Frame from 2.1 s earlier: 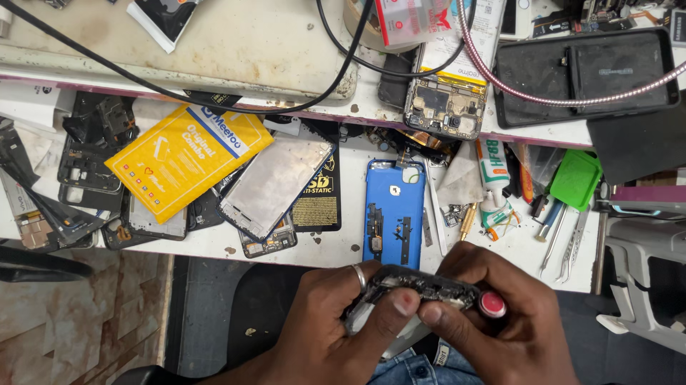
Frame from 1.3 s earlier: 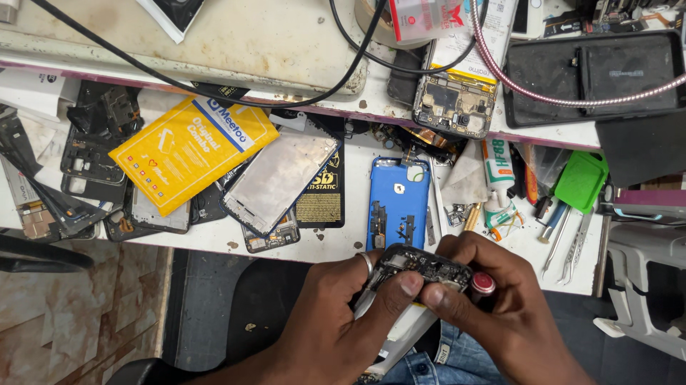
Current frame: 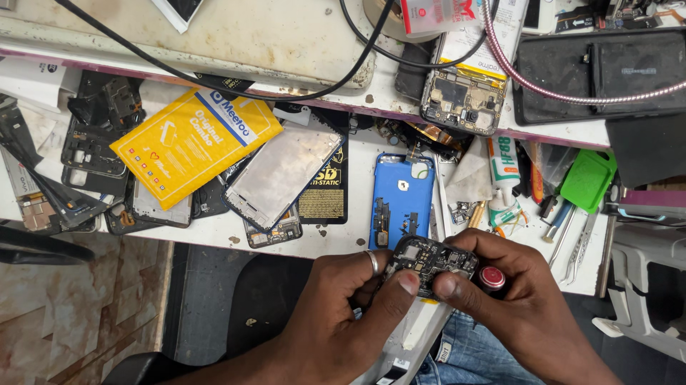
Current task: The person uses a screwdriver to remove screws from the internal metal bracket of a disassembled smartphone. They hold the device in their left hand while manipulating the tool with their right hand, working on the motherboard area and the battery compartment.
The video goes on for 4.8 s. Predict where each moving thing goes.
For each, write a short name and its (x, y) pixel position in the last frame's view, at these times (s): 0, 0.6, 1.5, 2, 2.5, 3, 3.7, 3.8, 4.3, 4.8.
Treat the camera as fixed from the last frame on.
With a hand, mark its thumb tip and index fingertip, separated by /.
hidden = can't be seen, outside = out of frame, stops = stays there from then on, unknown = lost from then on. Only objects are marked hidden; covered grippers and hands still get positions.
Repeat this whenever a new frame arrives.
disassembled smartphone with exposed motherboard: (409, 319) (402, 306) (394, 309) (396, 310) (399, 313) (399, 312) (398, 315) (398, 316) (397, 316) (381, 304)
silver precision screwdriver with red cap: (490, 280) (514, 280) (528, 281) (521, 274) (530, 278) (520, 297) (499, 278) (498, 278) (488, 275) (492, 275)
left hand: (411, 285)/(408, 306) (406, 264)/(419, 257) (442, 305)/(441, 255) (418, 268)/(437, 266) (414, 262)/(445, 263) (408, 261)/(434, 284) (402, 261)/(434, 282) (403, 260)/(434, 282) (413, 270)/(425, 285) (394, 247)/(407, 259)
right hand: (438, 278)/(439, 269) (444, 285)/(458, 224) (466, 270)/(462, 238) (458, 263)/(460, 239) (459, 263)/(466, 247) (451, 265)/(466, 245) (441, 284)/(447, 257) (442, 285)/(446, 260) (439, 276)/(446, 285) (448, 277)/(448, 273)

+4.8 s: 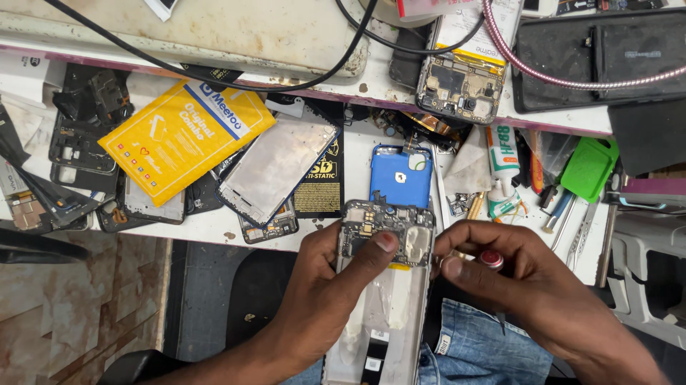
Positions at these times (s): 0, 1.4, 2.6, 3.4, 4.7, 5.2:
silver precision screwdriver with red cap: (492, 264) (490, 273) (540, 233) (543, 235) (469, 259) (468, 260)
left hand: (392, 238)/(406, 249) (393, 246)/(395, 262) (407, 259)/(406, 268) (408, 258)/(405, 268) (406, 264)/(411, 257) (405, 263)/(409, 257)
right hand: (447, 267)/(448, 263) (482, 223)/(463, 215) (581, 218)/(541, 220) (601, 220)/(553, 233) (440, 264)/(433, 272) (435, 270)/(432, 271)

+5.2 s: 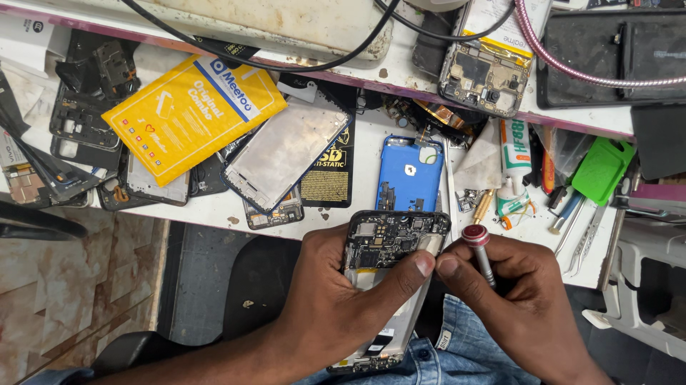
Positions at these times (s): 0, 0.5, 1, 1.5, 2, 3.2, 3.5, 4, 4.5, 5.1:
silver precision screwdriver with red cap: (482, 260) (491, 271) (497, 281) (501, 289) (497, 288) (496, 294) (490, 288) (471, 265) (582, 255) (568, 263)
left hand: (424, 261)/(427, 255) (427, 269)/(434, 255) (431, 273)/(433, 266) (430, 280)/(429, 261) (428, 279)/(426, 252) (425, 284)/(422, 249) (421, 282)/(417, 253) (428, 277)/(427, 258) (429, 281)/(424, 269) (429, 281)/(424, 271)
right hand: (447, 268)/(444, 270) (450, 274)/(449, 279) (455, 281)/(454, 277) (452, 279)/(458, 277) (450, 280)/(457, 279) (448, 285)/(449, 283) (453, 287)/(449, 287) (479, 270)/(473, 254) (637, 224)/(582, 256) (566, 264)/(552, 254)

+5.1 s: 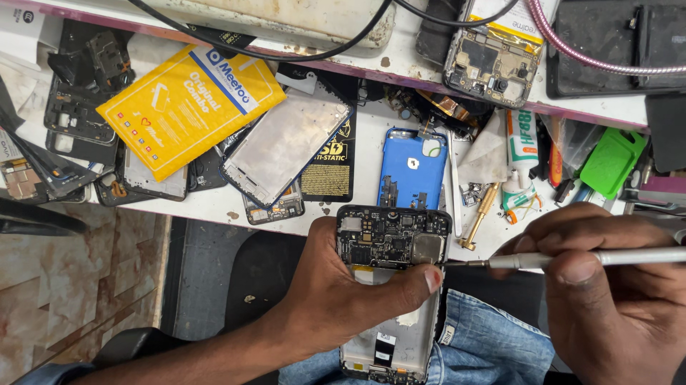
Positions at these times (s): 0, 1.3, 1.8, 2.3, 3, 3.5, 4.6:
silver precision screwdriver with red cap: (579, 259) (580, 301) (582, 238) (562, 246) (586, 267) (580, 258) (576, 251)
left hand: (433, 277)/(428, 267) (423, 271)/(422, 269) (429, 271)/(431, 256) (426, 270)/(427, 254) (442, 281)/(444, 269) (440, 280)/(441, 267) (444, 285)/(439, 270)
right hand: (577, 260)/(562, 249) (542, 285)/(521, 285) (598, 234)/(565, 218) (570, 241)/(550, 228) (598, 268)/(573, 262) (597, 260)/(571, 254) (599, 247)/(562, 245)

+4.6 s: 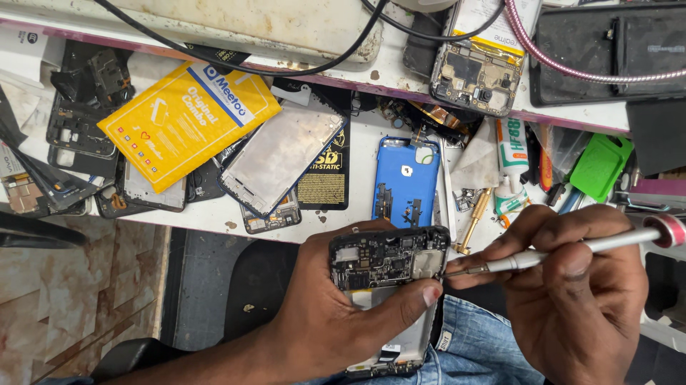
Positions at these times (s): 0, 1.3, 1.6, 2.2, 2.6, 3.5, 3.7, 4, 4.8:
disassembled smartphone with exposed motherboard: (387, 299) (383, 295) (382, 298) (369, 282) (344, 242) (341, 234) (340, 235) (339, 235) (347, 243)
silver precision screwdriver with red cap: (557, 253) (532, 230) (522, 222) (603, 260) (518, 202) (478, 202) (470, 196) stops
left hand: (432, 289)/(428, 275) (425, 271)/(424, 267) (421, 271)/(419, 265) (401, 242)/(398, 241) (352, 183)/(365, 182) (337, 165)/(377, 168) (335, 165)/(377, 172) (337, 164)/(378, 174) (350, 173)/(391, 184)
right hand: (577, 249)/(545, 248) (547, 224)/(522, 215) (542, 215)/(517, 211) (557, 236)/(572, 222) (501, 193)/(542, 181) (464, 202)/(495, 187) (456, 202)/(489, 181) stops

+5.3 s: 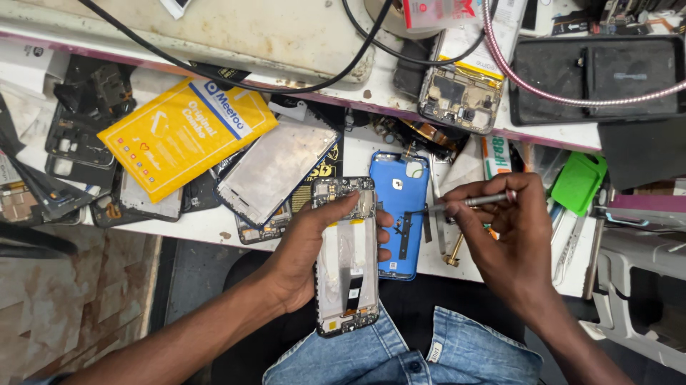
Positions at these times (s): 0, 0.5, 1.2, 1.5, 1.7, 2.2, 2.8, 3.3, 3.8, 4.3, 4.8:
disassembled smartphone with exposed motherboard: (346, 256) (349, 260) (357, 269) (370, 288) (374, 307) (373, 316) (371, 312) stops
silver precision screwdriver with red cap: (469, 202) (468, 196) (493, 200) (482, 210) (464, 211) (451, 214) (454, 213) (456, 213) stops
left hand: (352, 193)/(380, 211) (362, 198)/(387, 217) (377, 216)/(388, 217) (402, 241)/(416, 241) (417, 266)/(426, 246) (417, 276)/(430, 241) (413, 262)/(425, 247) (399, 239)/(429, 240) (396, 237)/(430, 239) (399, 251)/(424, 249) (399, 238)/(423, 252)
right hand: (458, 205)/(488, 189) (459, 200)/(486, 184) (490, 196)/(518, 180) (491, 206)/(504, 183) (474, 206)/(487, 183) (461, 208)/(472, 190) (461, 208)/(476, 184) (462, 208)/(477, 185) (467, 211)/(484, 183) stops

